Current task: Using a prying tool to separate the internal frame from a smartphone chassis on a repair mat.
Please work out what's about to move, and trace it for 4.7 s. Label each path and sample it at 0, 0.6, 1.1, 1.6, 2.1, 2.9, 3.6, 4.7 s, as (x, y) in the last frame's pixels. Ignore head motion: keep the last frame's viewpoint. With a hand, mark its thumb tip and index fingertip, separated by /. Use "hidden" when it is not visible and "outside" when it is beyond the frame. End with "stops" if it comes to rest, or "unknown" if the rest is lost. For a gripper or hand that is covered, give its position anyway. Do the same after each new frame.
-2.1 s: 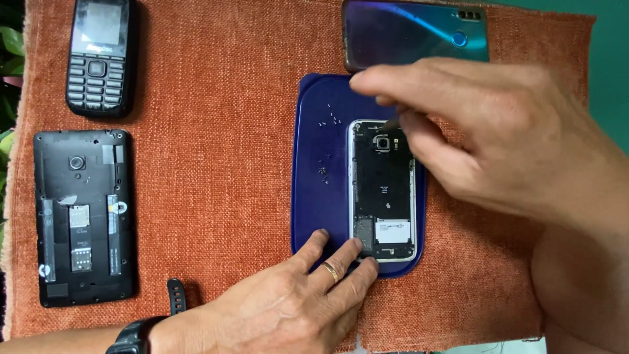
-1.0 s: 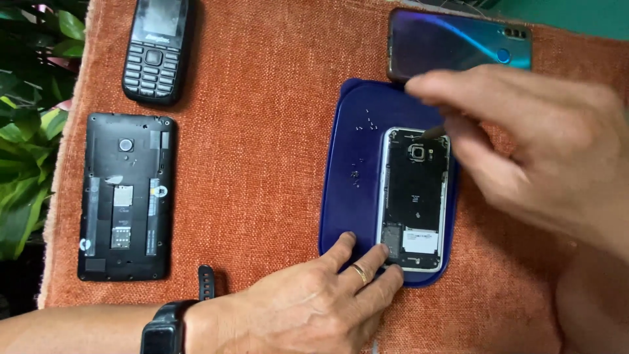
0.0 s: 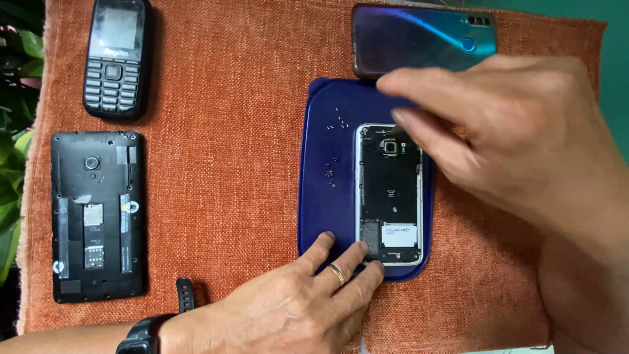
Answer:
gold precision screwdriver: (400, 129) (430, 106) (400, 126) (397, 129) (410, 122) (431, 111) (405, 125) (403, 127)
right hand: (397, 103)/(387, 87) (392, 102)/(391, 70) (403, 87)/(385, 76) (403, 122)/(364, 80) (396, 107)/(380, 94) (397, 102)/(392, 78) (408, 93)/(390, 72) (411, 105)/(388, 84)

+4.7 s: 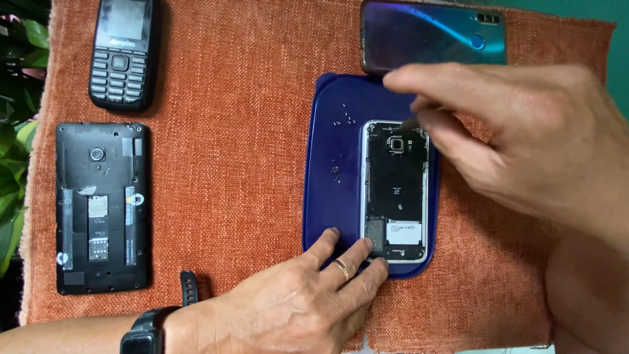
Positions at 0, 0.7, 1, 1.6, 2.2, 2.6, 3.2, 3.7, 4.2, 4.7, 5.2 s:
gold precision screwdriver: (412, 123) (420, 124) (412, 123) (412, 126) (411, 129) (407, 130) (435, 110) (418, 118) (437, 109) (438, 109) (447, 100)
left hand: (368, 319)/(374, 292) (372, 323)/(373, 292) (371, 321)/(375, 293) (369, 327)/(369, 300) (364, 317)/(365, 299) (362, 321)/(365, 299) (365, 322)/(373, 292) (374, 341)/(372, 294) (377, 343)/(373, 293) (369, 327)/(373, 290) (369, 324)/(373, 292)
right hand: (420, 101)/(398, 79) (422, 119)/(388, 96) (412, 98)/(399, 73) (420, 113)/(390, 95) (413, 106)/(404, 81) (416, 103)/(399, 78) (415, 103)/(396, 70) (409, 82)/(403, 61) (420, 92)/(396, 63) (406, 94)/(397, 69) (427, 97)/(425, 49)

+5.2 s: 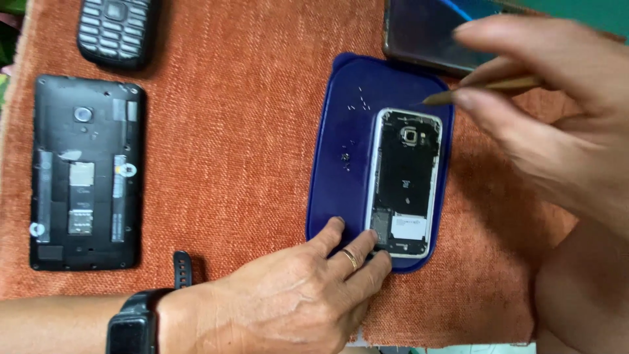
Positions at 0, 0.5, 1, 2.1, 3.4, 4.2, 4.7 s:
gold precision screwdriver: (478, 89) (448, 55) (441, 62) (478, 201) (467, 220) stops
left hand: (370, 315)/(374, 283) (371, 309)/(379, 272) (372, 308)/(378, 273) (370, 300)/(368, 271) (356, 283)/(351, 258) stops
right hand: (455, 85)/(463, 31) (431, 51)/outside (422, 59)/outside (478, 182)/(493, 143) (466, 205)/(485, 162) (462, 205)/(480, 162) (459, 205)/(476, 162)

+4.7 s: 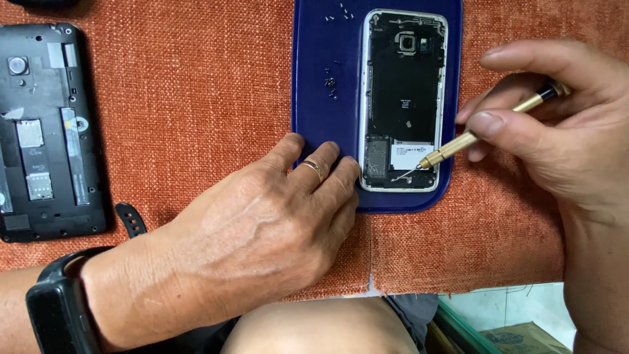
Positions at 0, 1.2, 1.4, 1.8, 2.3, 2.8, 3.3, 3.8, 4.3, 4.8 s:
gold precision screwdriver: (478, 133) (474, 135) (474, 135) (476, 136) (482, 140) (495, 149) (493, 175) (422, 191) (415, 188) (402, 188)
left hand: (346, 212)/(340, 193) (346, 214)/(341, 192) (346, 214)/(344, 188) (346, 217)/(346, 190) (344, 216)/(347, 188) (344, 214)/(344, 187) (344, 208)/(333, 193) (339, 211)/(329, 201) (341, 215)/(332, 201) (342, 216)/(335, 199)
right hand: (471, 117)/(489, 56) (466, 122)/(482, 60) (467, 121)/(483, 60) (469, 120)/(483, 60) (474, 128)/(497, 67) (488, 149)/(525, 80) (519, 150)/(527, 147) (447, 170)/(427, 163) (433, 158)/(411, 151) (421, 175)/(409, 166)

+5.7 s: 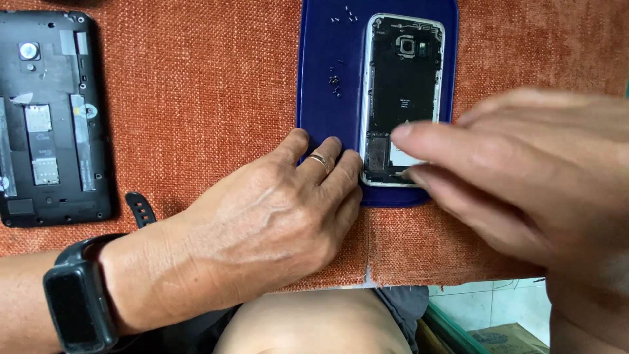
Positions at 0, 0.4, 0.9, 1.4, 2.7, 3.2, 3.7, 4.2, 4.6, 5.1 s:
gold precision screwdriver: (409, 175) (398, 177) (385, 180) (393, 183) hidden hidden hidden hidden (404, 179) (404, 180)
left hand: (351, 205)/(345, 186) (355, 217)/(360, 185) (352, 215)/(348, 191) (351, 214)/(341, 198) (353, 218)/(356, 188) (354, 227)/(370, 194) stops
right hand: (408, 180)/(385, 155) (408, 170)/(400, 129) (395, 160)/(394, 131) (410, 166)/(393, 132) (403, 164)/(391, 137) (413, 155)/(398, 129) (432, 201)/(390, 171) (426, 198)/(396, 161) (411, 185)/(401, 152) (396, 171)/(400, 136)

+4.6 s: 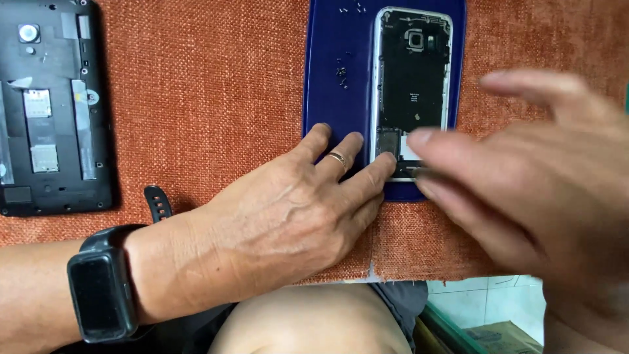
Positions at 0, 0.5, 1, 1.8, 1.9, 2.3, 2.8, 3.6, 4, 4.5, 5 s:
gold precision screwdriver: (417, 172) (417, 172) (418, 172) hidden hidden hidden hidden hidden hidden (415, 187) (406, 190)
left hand: (365, 219)/(376, 188) (365, 219)/(376, 187) (364, 219)/(376, 185) (364, 226)/(376, 196) (364, 226)/(377, 193) (367, 213)/(374, 188) (336, 229)/(348, 207) (362, 214)/(350, 202) (361, 206)/(354, 196) (356, 206)/(346, 198) (350, 208)/(343, 200)
right hand: (424, 178)/(413, 145) (409, 163)/(415, 128) (429, 154)/(414, 134) (442, 194)/(405, 166) (433, 183)/(411, 152) (441, 182)/(425, 152) (401, 176)/(370, 166) (398, 180)/(368, 158) (418, 167)/(405, 145) (418, 172)/(397, 152) (420, 170)/(410, 153)

